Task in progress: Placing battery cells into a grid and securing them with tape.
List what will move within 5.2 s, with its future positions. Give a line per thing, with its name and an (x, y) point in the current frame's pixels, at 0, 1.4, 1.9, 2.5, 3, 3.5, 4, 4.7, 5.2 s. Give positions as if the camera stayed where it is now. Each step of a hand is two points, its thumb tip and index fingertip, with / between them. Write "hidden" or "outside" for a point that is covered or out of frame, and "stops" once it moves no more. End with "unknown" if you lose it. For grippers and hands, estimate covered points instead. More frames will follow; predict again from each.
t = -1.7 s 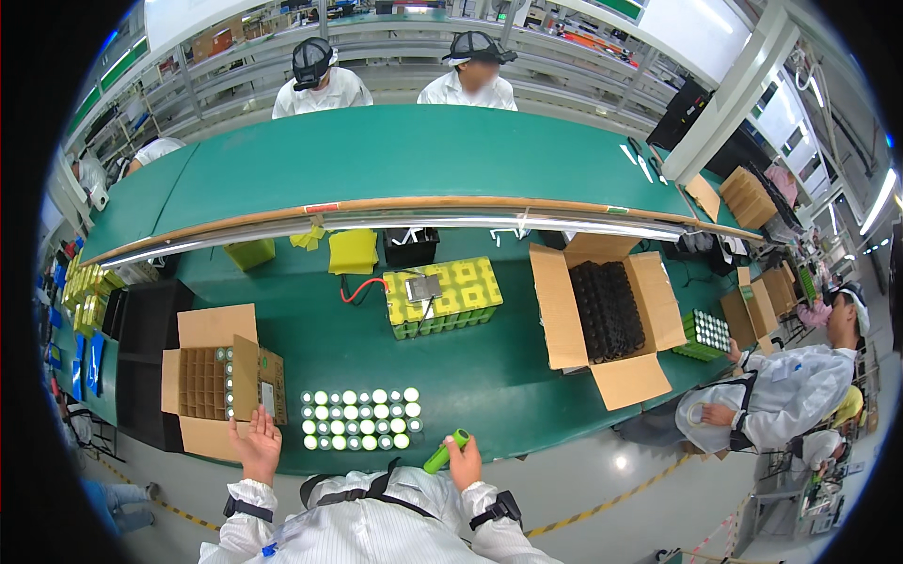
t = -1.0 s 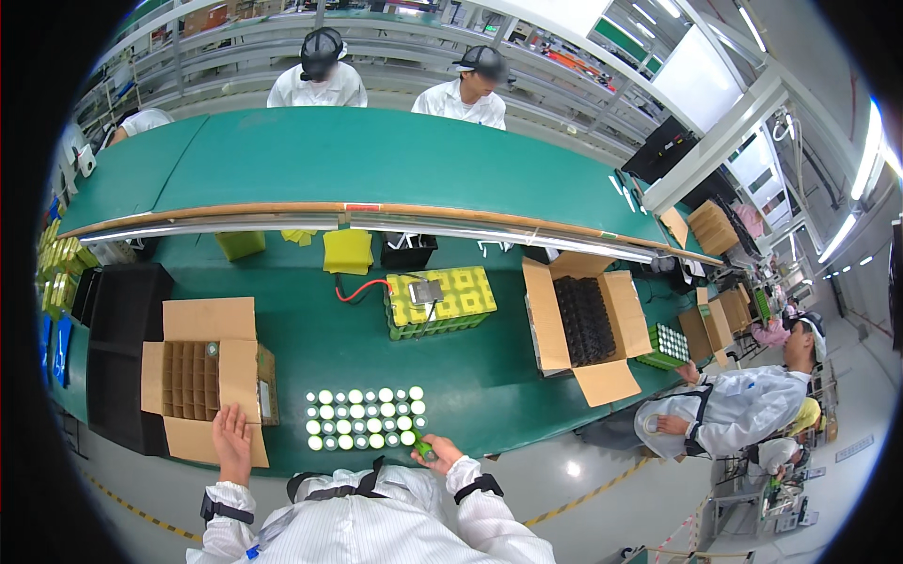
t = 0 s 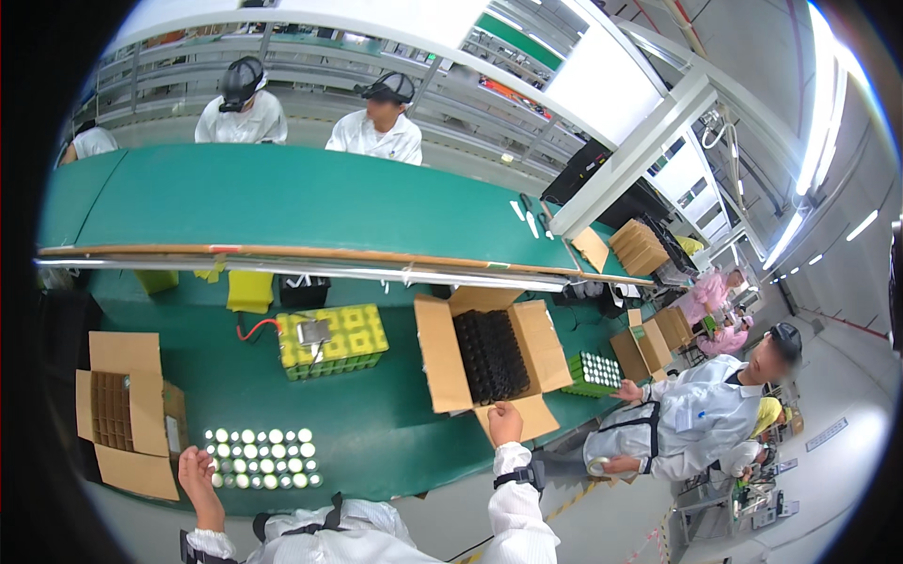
black plastic cell holder grid: hidden (333, 463) (275, 462) stops
left hand: (189, 453)/(195, 449) (247, 465)/(262, 460) (231, 470)/(211, 449) (239, 495)/(214, 434) (228, 493)/(215, 430) (227, 494)/(215, 432) unknown
right hand: (491, 408)/(495, 404) (402, 500)/(402, 490) (316, 489)/(347, 464) (326, 494)/(336, 438) (334, 485)/(318, 425) (331, 488)/(318, 430) (331, 488)/(318, 429) (335, 492)/(321, 434) (328, 489)/(316, 430)

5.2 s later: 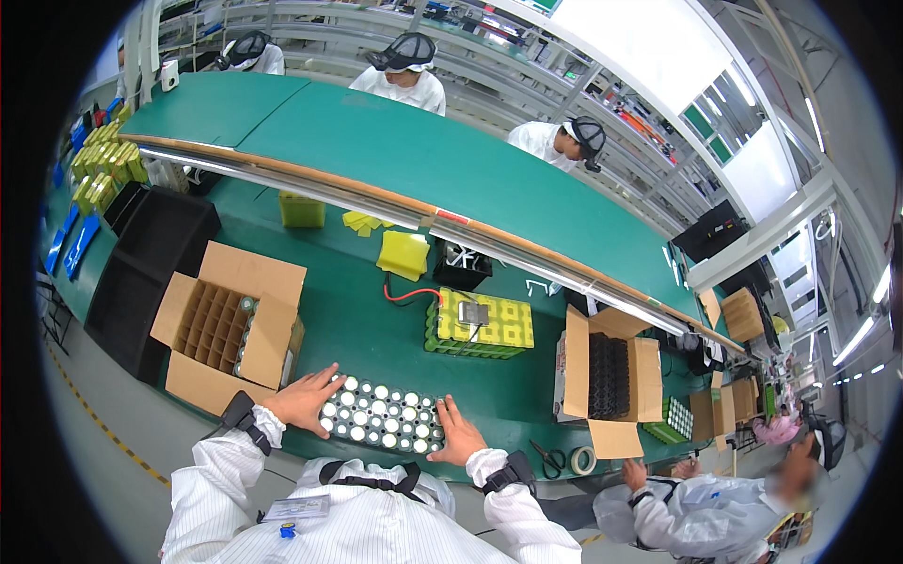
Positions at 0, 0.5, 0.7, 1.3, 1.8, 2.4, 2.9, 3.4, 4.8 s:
right hand: (432, 458)/(443, 401) (434, 457)/(444, 396) (433, 460)/(442, 397) (424, 456)/(433, 394) (396, 453)/(404, 390) (401, 452)/(413, 390) (401, 478)/(389, 463) (453, 468)/(457, 444) (404, 457)/(412, 394)

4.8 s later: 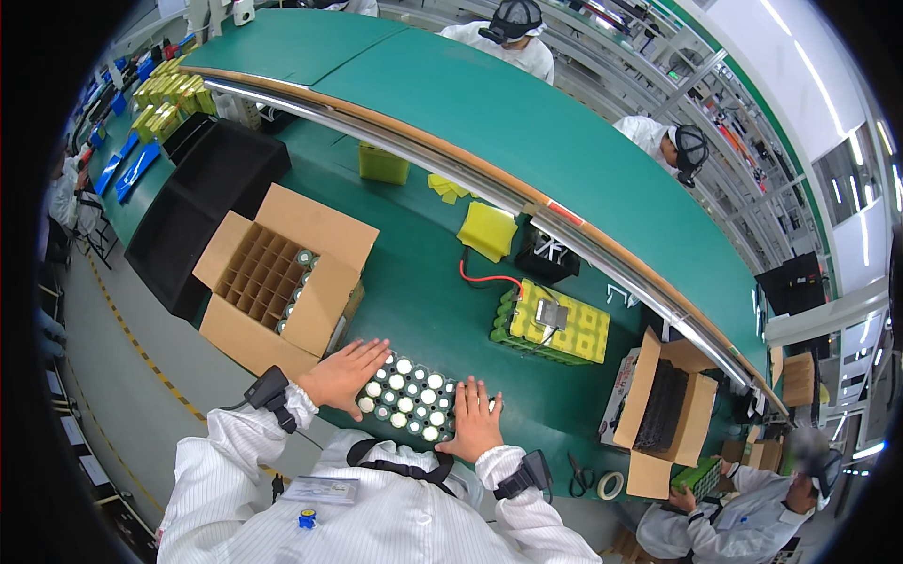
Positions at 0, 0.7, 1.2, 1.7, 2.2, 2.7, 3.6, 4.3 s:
right hand: (440, 448)/(465, 386) (423, 439)/(448, 378) unknown

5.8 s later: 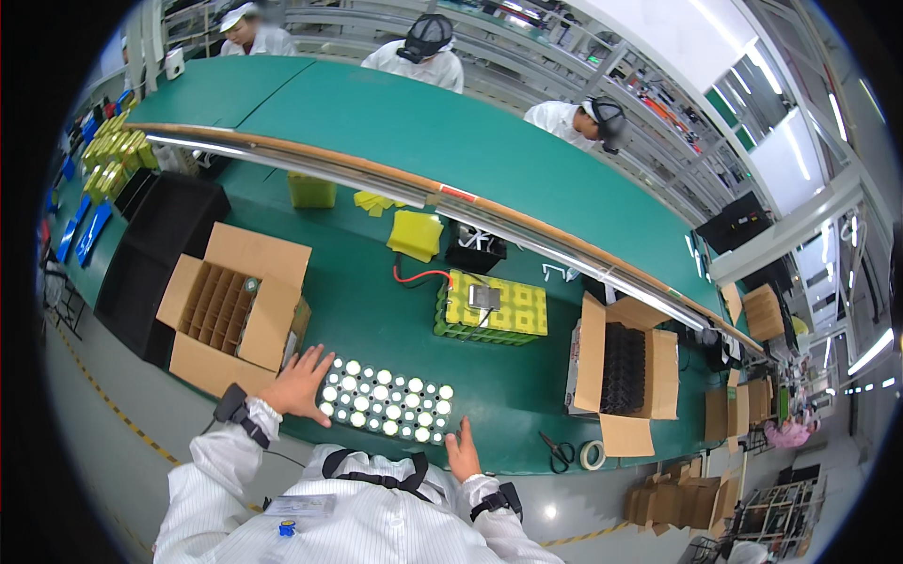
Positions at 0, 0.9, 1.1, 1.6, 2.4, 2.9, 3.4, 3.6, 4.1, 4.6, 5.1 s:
roll of translucent tape: (591, 454) (591, 454) (591, 454) (589, 459) (552, 519) outside outside (487, 554) (548, 515) (523, 505) (539, 501)
left hand: (329, 425)/(331, 356) outside outside (458, 512)/(454, 508) (524, 526)/(516, 509) (459, 555)/(456, 544) (440, 537)/(441, 536) (453, 520)/(459, 515) (497, 511)/(491, 479) (485, 493)/(480, 484) (470, 506)/(461, 490)
right hand: (451, 434)/(465, 418) (461, 553)/(467, 550) (501, 527)/(503, 524) (562, 462)/(569, 454) (555, 514)/(553, 499) (475, 548)/(458, 538) (459, 533)/(456, 531) (507, 511)/(502, 511) (532, 499)/(527, 493) (577, 464)/(573, 460) (515, 516)/(516, 510)

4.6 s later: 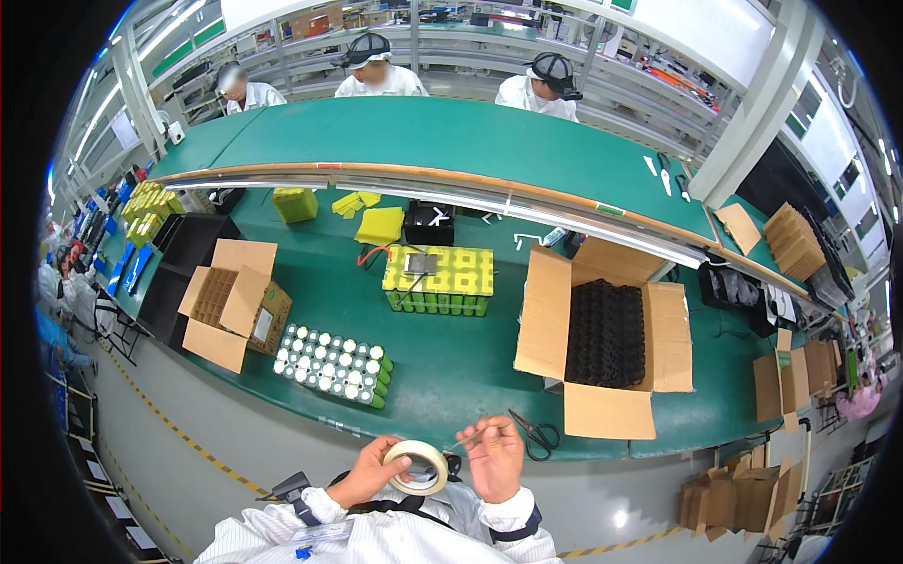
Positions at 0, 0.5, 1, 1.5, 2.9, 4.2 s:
roll of translucent tape: (416, 467) (358, 442) (245, 442) (249, 427) (410, 403) (385, 437)
left hand: (406, 458)/(406, 449) (387, 468)/(379, 449) (370, 471)/(362, 438) (356, 446)/(355, 436) (392, 369)/(391, 369) (386, 355)/(378, 351)
right hand: (491, 429)/(490, 425) (382, 467)/(380, 458) (365, 466)/(362, 461) (354, 469)/(368, 428) (393, 432)/(395, 422) (382, 432)/(367, 439)

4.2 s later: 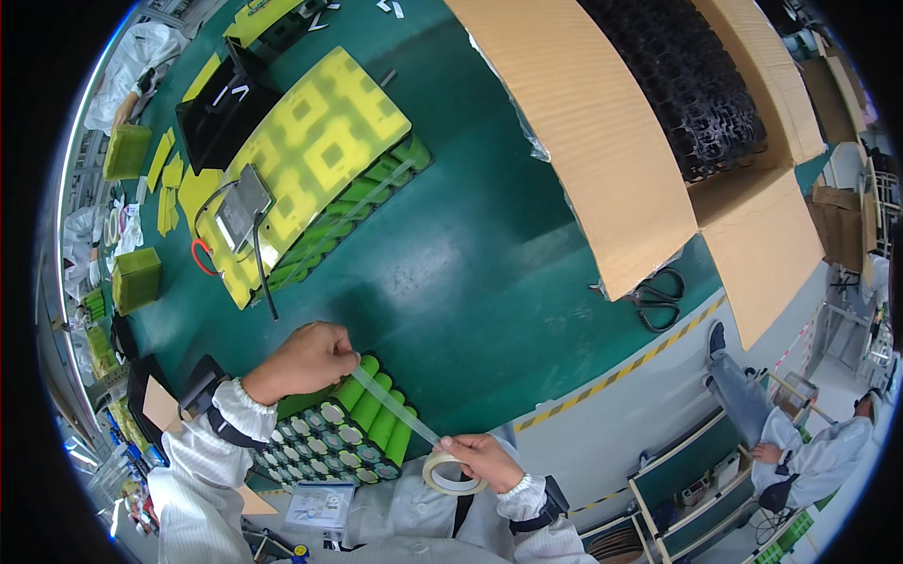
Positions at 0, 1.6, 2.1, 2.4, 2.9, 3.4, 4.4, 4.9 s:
roll of translucent tape: (454, 471) (447, 479) (446, 477) (445, 477) (440, 477) (437, 478) (424, 476) (419, 472)
right hand: (444, 440)/(436, 452) (429, 449)/(427, 462) (427, 447)/(425, 459) (426, 447)/(425, 461) (421, 447)/(420, 461) (418, 446)/(415, 459) (407, 442)/(403, 453) (405, 438)/(398, 448)

